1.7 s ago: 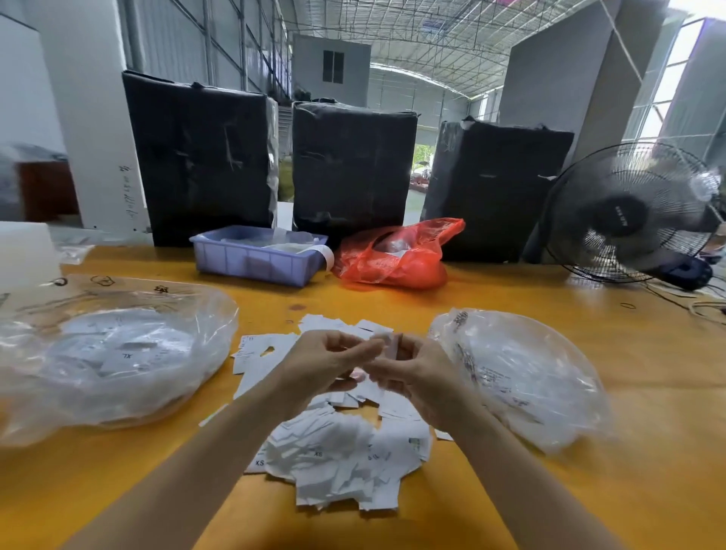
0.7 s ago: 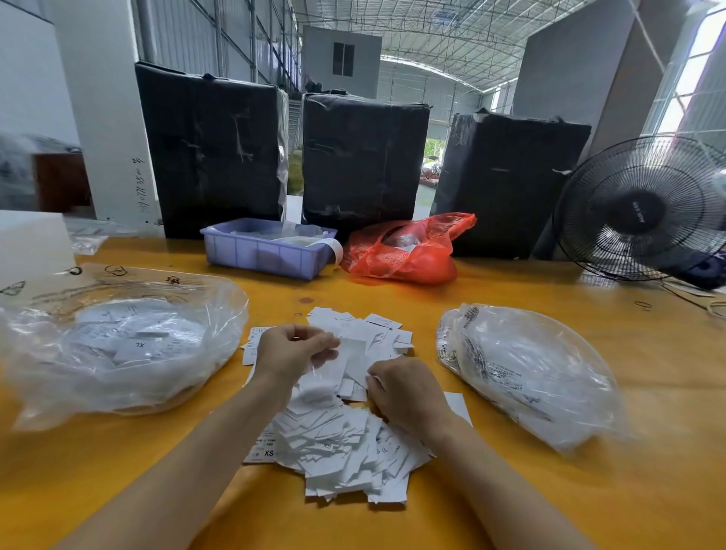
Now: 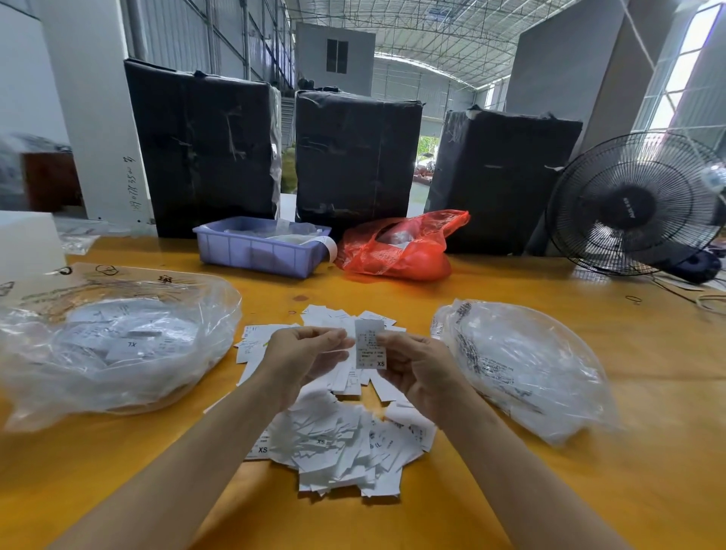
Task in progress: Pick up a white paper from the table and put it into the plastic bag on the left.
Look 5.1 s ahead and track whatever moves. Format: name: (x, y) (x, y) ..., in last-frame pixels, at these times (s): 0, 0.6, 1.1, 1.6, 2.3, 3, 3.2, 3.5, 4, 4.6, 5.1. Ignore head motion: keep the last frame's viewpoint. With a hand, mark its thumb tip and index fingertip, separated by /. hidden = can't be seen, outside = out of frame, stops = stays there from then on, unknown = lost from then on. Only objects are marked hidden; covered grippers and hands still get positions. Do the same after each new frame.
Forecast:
white paper size label: (370, 344) (397, 326) (387, 335) (371, 355) (378, 403) (406, 341) (392, 348) (397, 343) (394, 345) stops
small clear plastic sleeve: (343, 354) (353, 353) (351, 352) (343, 362) (351, 366) (341, 348) (341, 347) (342, 351) (348, 350) stops
left hand: (344, 333)/(344, 336) (365, 353)/(362, 349) (367, 355)/(362, 353) (353, 332)/(360, 355) (353, 339)/(367, 361) (364, 365)/(365, 368) (364, 362)/(367, 366) (359, 363)/(352, 351) (368, 360)/(351, 338) (364, 354)/(350, 336) (363, 352)/(353, 337)
right hand: (375, 337)/(370, 340) (393, 326)/(395, 321) (384, 333)/(386, 333) (374, 353)/(364, 357) (364, 335)/(365, 354) (400, 342)/(403, 338) (384, 348)/(390, 344) (388, 343)/(391, 339) (385, 345)/(389, 339) stops

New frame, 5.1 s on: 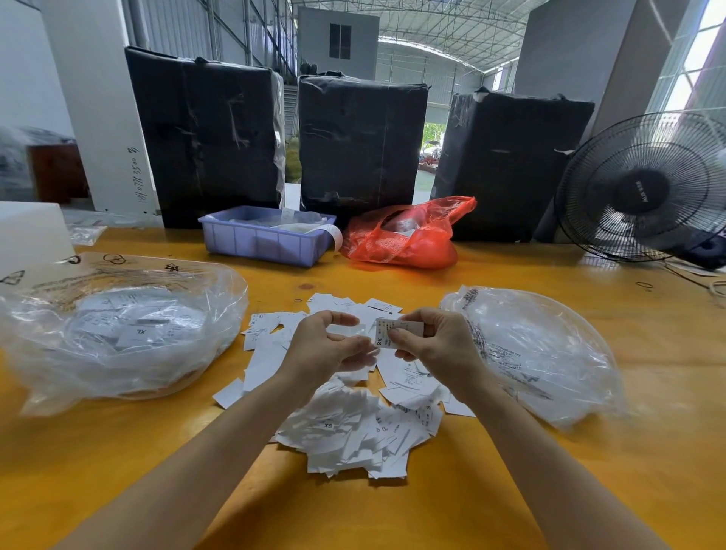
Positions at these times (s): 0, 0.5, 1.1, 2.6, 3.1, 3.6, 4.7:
white paper size label: (397, 333) (397, 333) (384, 354) (327, 320) hidden hidden hidden
small clear plastic sleeve: (356, 337) (359, 339) (369, 351) (325, 320) hidden hidden hidden
left hand: (369, 339)/(359, 323) (367, 340)/(361, 325) (372, 340)/(367, 328) (323, 313)/(317, 315) unknown
right hand: (388, 334)/(391, 328) (390, 331)/(392, 326) (385, 350)/(375, 340) (422, 306)/(425, 295) (510, 354)/(528, 363) (511, 334)/(531, 341) (522, 314)/(525, 313)

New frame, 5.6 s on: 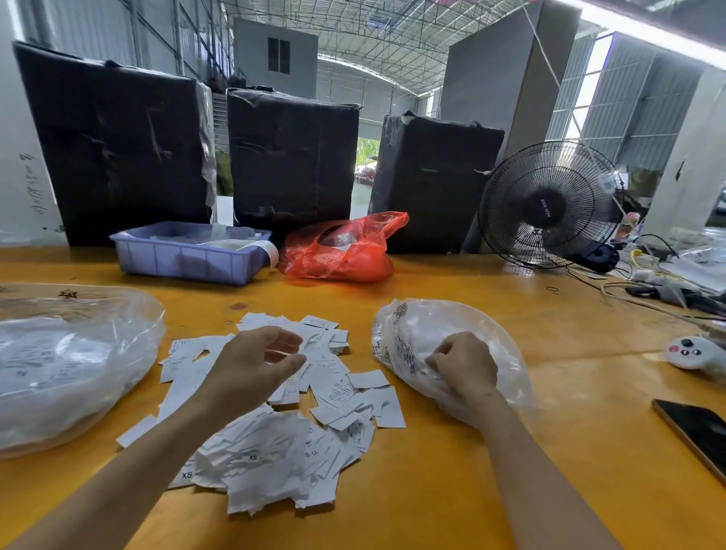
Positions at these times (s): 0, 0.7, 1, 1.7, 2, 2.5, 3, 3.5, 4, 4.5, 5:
white paper size label: hidden hidden hidden hidden hidden hidden hidden hidden hidden (328, 370) (331, 341)
small clear plastic sleeve: hidden (317, 345) (314, 348) (296, 351) (292, 355) (277, 365) (275, 367) (277, 359) (281, 357) (282, 362) (300, 365)
left hand: (305, 350)/(303, 335) (310, 322)/(323, 339) (303, 344)/(312, 354) (299, 348)/(295, 358) (288, 336)/(286, 347) (274, 333)/(270, 340) (283, 346)/(272, 354) (286, 364)/(280, 363) (289, 364)/(284, 367) (282, 350)/(281, 361) (298, 354)/(298, 360)
right hand: (427, 356)/(438, 359) (322, 311)/(304, 321) (328, 313)/(310, 321) (312, 316)/(291, 331) (295, 353)/(298, 359) (347, 367)/(341, 361) (386, 377)/(361, 351) (339, 374)/(359, 380) (329, 378)/(351, 383) (334, 372)/(331, 366) (335, 336)/(335, 318)

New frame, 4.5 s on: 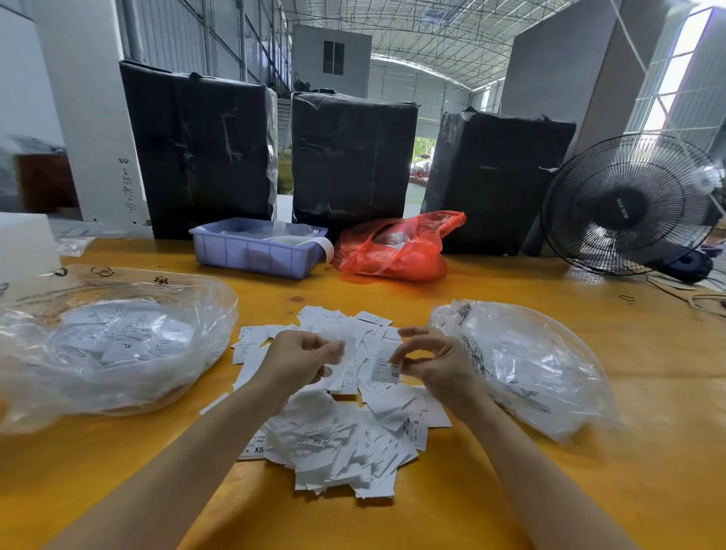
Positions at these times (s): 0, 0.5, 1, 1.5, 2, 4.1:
white paper size label: (387, 365) (391, 337) (386, 323) (376, 344) (356, 358) hidden
small clear plastic sleeve: (344, 354) (361, 358) (366, 363) (361, 355) (353, 358) hidden
left hand: (343, 342)/(343, 353) (360, 347)/(359, 353) (368, 356)/(366, 362) (363, 342)/(365, 355) (356, 330)/(365, 353) (233, 294)/(216, 279)
right hand: (392, 368)/(391, 362) (395, 332)/(396, 314) (386, 321)/(384, 318) (374, 344)/(372, 341) (366, 343)/(358, 331) (500, 358)/(501, 370)

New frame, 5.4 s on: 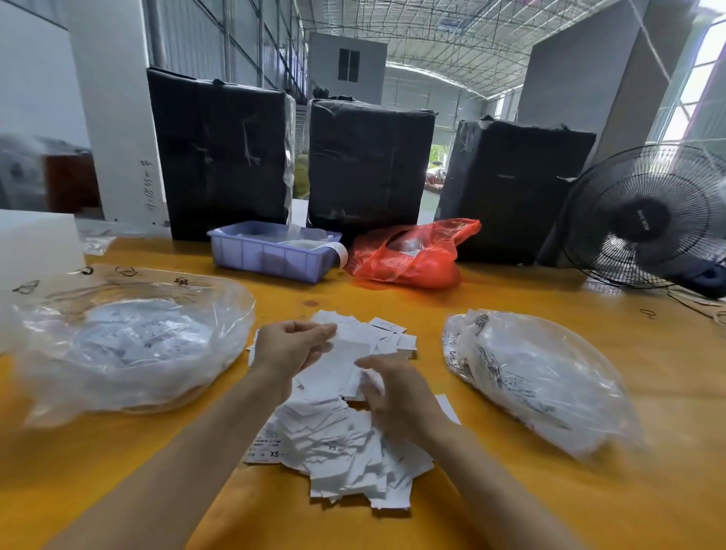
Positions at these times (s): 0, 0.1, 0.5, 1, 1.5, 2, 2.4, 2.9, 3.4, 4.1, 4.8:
white paper XXL size label: hidden hidden (362, 359) (394, 397) (410, 350) (399, 363) (399, 365) (400, 366) (399, 371) (401, 380) (386, 367)
small clear plastic sleeve: (345, 355) (339, 353) (330, 353) (353, 358) (357, 356) (358, 356) (359, 358) (359, 358) (358, 359) (387, 379) (381, 368)
left hand: (337, 326)/(322, 330) (334, 325)/(316, 328) (333, 330)/(317, 333) (359, 357)/(349, 364) (379, 370)/(367, 372) (384, 382)/(371, 383) (389, 391)/(377, 390) (388, 391)/(379, 392) (386, 396)/(376, 394) (395, 372)/(387, 389) (382, 347)/(386, 368)
right hand: (366, 377)/(354, 354) (362, 385)/(343, 351) (379, 352)/(371, 363) (402, 375)/(397, 386) (408, 332)/(404, 334) (393, 343)/(391, 348) (396, 343)/(394, 347) (397, 344)/(394, 349) (392, 350)/(391, 356) (387, 365)/(394, 358) (390, 352)/(388, 337)

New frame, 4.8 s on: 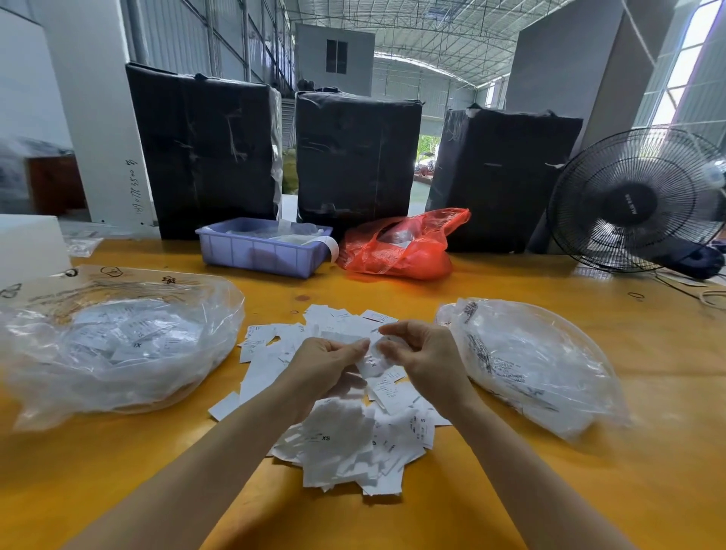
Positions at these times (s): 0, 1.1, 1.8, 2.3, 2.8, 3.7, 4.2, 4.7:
white paper XXL size label: (374, 357) (359, 357) (173, 293) hidden hidden (144, 340) stops
small clear plastic sleeve: (369, 358) (359, 357) (173, 293) hidden hidden (144, 340) stops
small clear plastic sleeve: hidden hidden hidden hidden hidden (364, 350) (347, 342) (343, 349)
left hand: (371, 338)/(376, 359) (355, 313)/(369, 341) (148, 290)/(145, 299) unknown
right hand: (380, 343)/(377, 328) (374, 343)/(378, 342) (527, 327)/(527, 323) unknown

